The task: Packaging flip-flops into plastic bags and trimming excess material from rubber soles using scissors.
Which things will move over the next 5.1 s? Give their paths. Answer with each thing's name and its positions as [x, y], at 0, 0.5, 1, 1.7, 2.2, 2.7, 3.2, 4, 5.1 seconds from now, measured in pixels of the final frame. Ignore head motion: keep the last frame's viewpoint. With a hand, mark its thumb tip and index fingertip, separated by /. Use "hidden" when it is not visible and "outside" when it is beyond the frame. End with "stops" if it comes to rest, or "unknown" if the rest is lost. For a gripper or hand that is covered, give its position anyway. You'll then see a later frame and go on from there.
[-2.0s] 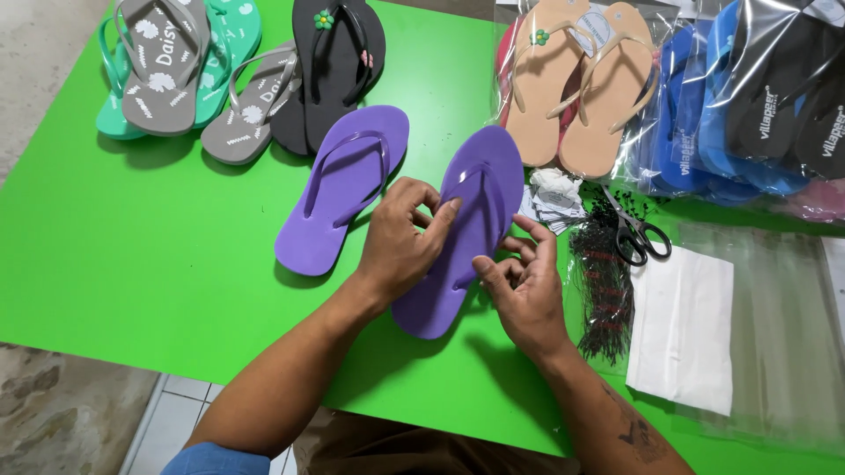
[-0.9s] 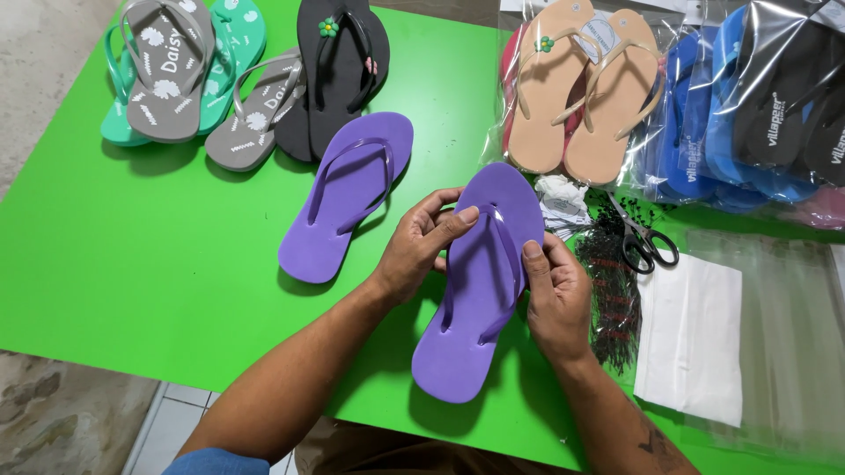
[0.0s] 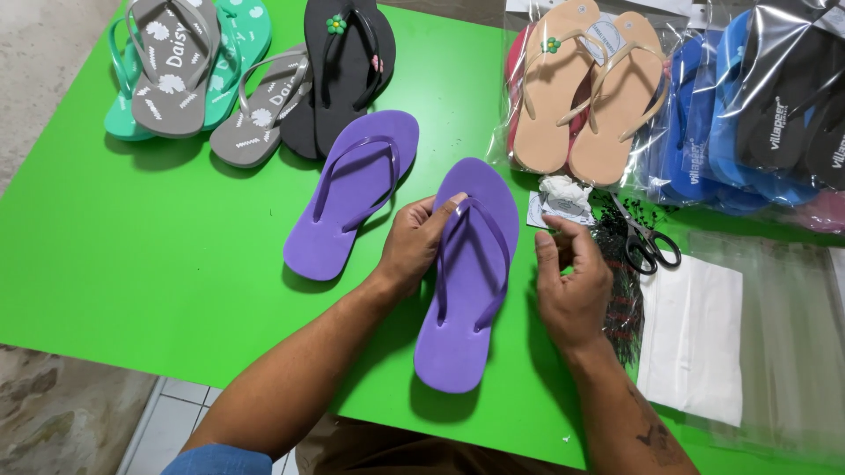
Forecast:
purple flip-flop: [467, 274] [458, 257] [457, 253] [457, 253] [467, 255] [476, 266] [481, 263] [460, 270] [453, 281]
black-handled scissors: [642, 239] [642, 239] [637, 239] [650, 235] [613, 231] [533, 252] [538, 247] [543, 253] [501, 276]
left hand: [461, 197]/[463, 218] [444, 173]/[443, 204] [427, 177]/[443, 183] [428, 177]/[432, 197] [458, 192]/[468, 183] [469, 185]/[485, 199] [468, 201]/[488, 194] [446, 182]/[449, 209] [451, 189]/[447, 217]
right hand: [547, 233]/[546, 220] [577, 220]/[588, 210] [641, 247]/[658, 255] [650, 255]/[678, 251] [616, 257]/[622, 261] [515, 273]/[541, 263] [516, 268]/[548, 264] [526, 274]/[543, 282] [500, 297]/[510, 319]

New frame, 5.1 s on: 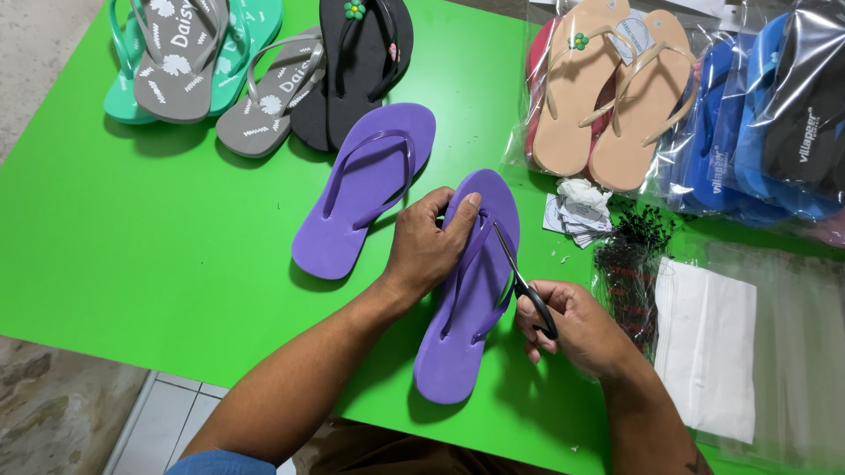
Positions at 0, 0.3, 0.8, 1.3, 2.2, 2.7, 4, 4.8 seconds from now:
purple flip-flop: [470, 286] [470, 288] [469, 289] [468, 283] [477, 291] [467, 301] [474, 274] [506, 233]
black-handled scissors: [523, 285] [522, 286] [523, 286] [529, 293] [536, 291] [557, 290] [586, 256] [558, 261]
left hand: [472, 190]/[466, 219] [472, 194]/[466, 220] [471, 195]/[465, 220] [469, 191]/[465, 217] [494, 205]/[488, 223] [504, 220]/[496, 237] [465, 181]/[464, 207] [453, 169]/[469, 182]
right hand: [516, 304]/[524, 326] [515, 306]/[526, 325] [512, 309]/[530, 326] [520, 320]/[541, 326] [527, 313]/[541, 330] [548, 309]/[570, 321] [570, 272]/[579, 287] [527, 286]/[552, 266]

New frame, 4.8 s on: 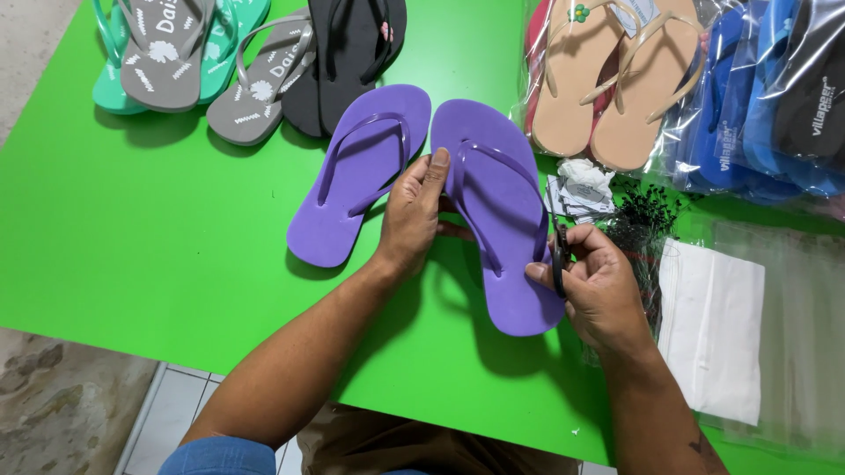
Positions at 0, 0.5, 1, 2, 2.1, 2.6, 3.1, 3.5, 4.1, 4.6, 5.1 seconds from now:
purple flip-flop: [502, 216] [470, 202] [484, 217] [488, 259] [498, 324] stops
purple flip-flop: [357, 175] [357, 175] [357, 175] [382, 160] [390, 162] [402, 164] [467, 226] [485, 262] [482, 251] [472, 254] [471, 256]
black-handled scissors: [556, 244] [583, 229] [599, 223] [533, 244] [530, 247] [535, 243] [567, 242] [552, 250] [580, 255] [546, 263] [543, 260]
left hand: [444, 152]/[463, 165] [516, 235]/[497, 185] [517, 247]/[509, 204] [390, 135]/[356, 128] [402, 144]/[364, 142] [420, 153]/[381, 157] [473, 195]/[422, 118] [492, 185]/[504, 174] [485, 193]/[490, 170] [477, 192]/[479, 165] [475, 196]/[478, 168]
right hand: [524, 270]/[550, 250] [554, 255]/[588, 236] [564, 250]/[600, 231] [528, 274]/[552, 255] [529, 275]/[548, 256] [524, 271]/[547, 261] [533, 266]/[557, 245] [521, 266]/[548, 253] [538, 288]/[554, 278] [540, 282]/[542, 314] [536, 277]/[543, 308]

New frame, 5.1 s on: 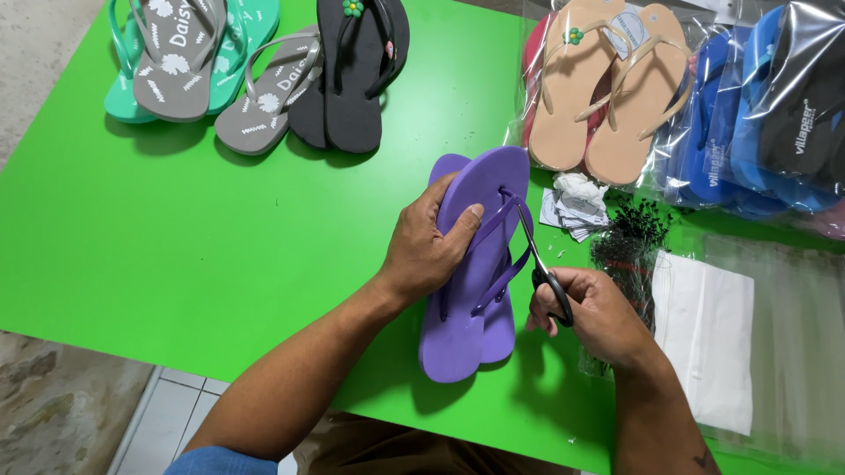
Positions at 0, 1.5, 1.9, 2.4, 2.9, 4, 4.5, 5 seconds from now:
purple flip-flop: [473, 264] [471, 266] [472, 267] [461, 263] [463, 271] [367, 232] [372, 246] [370, 242]
black-handled scissors: [543, 269] [541, 269] [533, 301] [557, 279] [551, 282] [634, 242] [626, 267] [630, 270]
left hand: [478, 205]/[480, 179] [478, 206]/[483, 181] [490, 212]/[497, 180] [477, 220]/[489, 184] [483, 230]/[498, 190] [364, 163]/[368, 144] [407, 171]/[413, 160] [465, 224]/[441, 216]
right hand: [535, 285]/[543, 315] [530, 287]/[545, 316] [524, 331]/[552, 330] [547, 311]/[574, 309] [542, 317]/[576, 311] [615, 255]/[639, 283] [630, 272]/[632, 268] [578, 202]/[586, 185]

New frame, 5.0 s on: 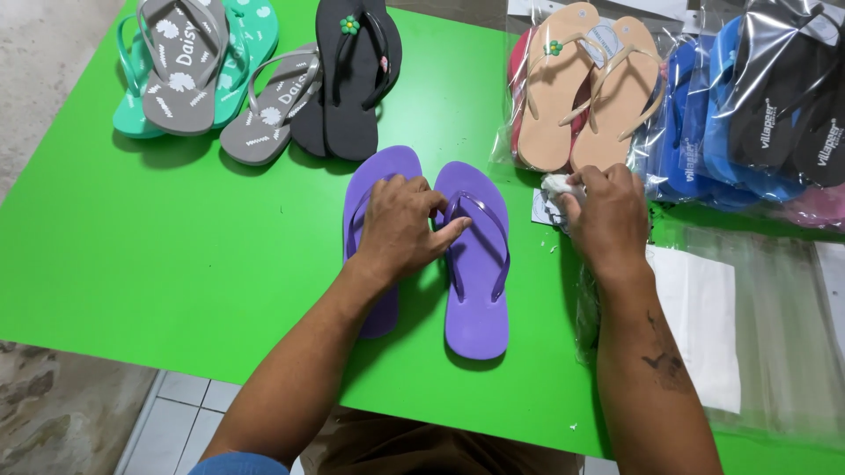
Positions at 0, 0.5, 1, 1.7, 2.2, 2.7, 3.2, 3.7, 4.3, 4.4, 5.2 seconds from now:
purple flip-flop: [474, 260] [512, 226] [612, 180] [564, 193] [553, 191] [538, 164] [577, 192] [567, 185] [527, 124] [527, 119] [568, 156]
purple flip-flop: [375, 243] [389, 226] stops
black-handled scissors: [631, 257] [660, 251] stops
crumpled white tissue: [561, 189] [616, 154] [656, 179] [635, 171] [612, 192] [571, 214] [668, 144] [642, 150] [595, 176] [621, 155] [675, 147]
left hand: [464, 223]/[441, 217] [519, 185]/[502, 192] [627, 167]/[612, 125] [603, 136]/[590, 135] [577, 119]/[573, 119] [543, 83]/[549, 92] [605, 130]/[609, 124] [584, 112]/[587, 139] [492, 53]/[499, 59] [495, 56]/[499, 59] [572, 101]/[573, 96]
right hand: [567, 201]/[574, 185] [622, 154]/[627, 127] [648, 145]/[630, 142] [634, 147]/[603, 136] [635, 143]/[595, 187] [577, 172]/[568, 212] [650, 136]/[674, 111] [617, 145]/[638, 120] [566, 169]/[580, 157] [607, 148]/[617, 140] [668, 127]/[682, 125]

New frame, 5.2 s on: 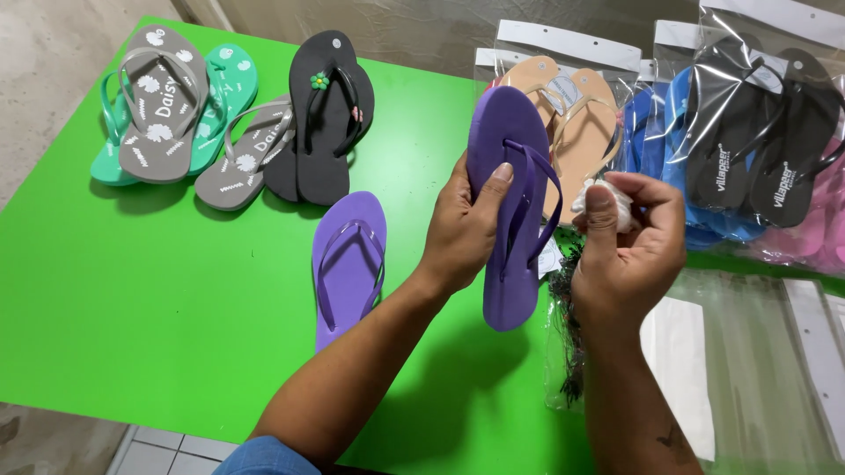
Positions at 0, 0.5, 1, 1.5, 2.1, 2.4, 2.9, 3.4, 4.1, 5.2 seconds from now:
purple flip-flop: [512, 208] [527, 219] [506, 234] [488, 235] [497, 252] [474, 243] [461, 224] [494, 233] stops
crumpled white tissue: [602, 205] [578, 227] [541, 227] [539, 235] [569, 205] [527, 221] [490, 253] [554, 210] [506, 212] [481, 231]
left hand: [509, 158]/[512, 153] [554, 193]/[541, 137] [504, 180]/[500, 171] [523, 156]/[504, 116] [535, 169]/[517, 136] [486, 142]/[473, 130] [452, 130]/[444, 126] [480, 139]/[529, 170] [494, 162]/[499, 205] [487, 144]/[517, 179]
right hand: [597, 184]/[613, 181] [572, 201]/[554, 223] [520, 217]/[508, 253] [524, 221]/[503, 254] [549, 199]/[561, 186] [503, 219]/[528, 198] [472, 262]/[479, 236] [538, 214]/[564, 193] [529, 226]/[525, 203] [493, 245]/[500, 222]

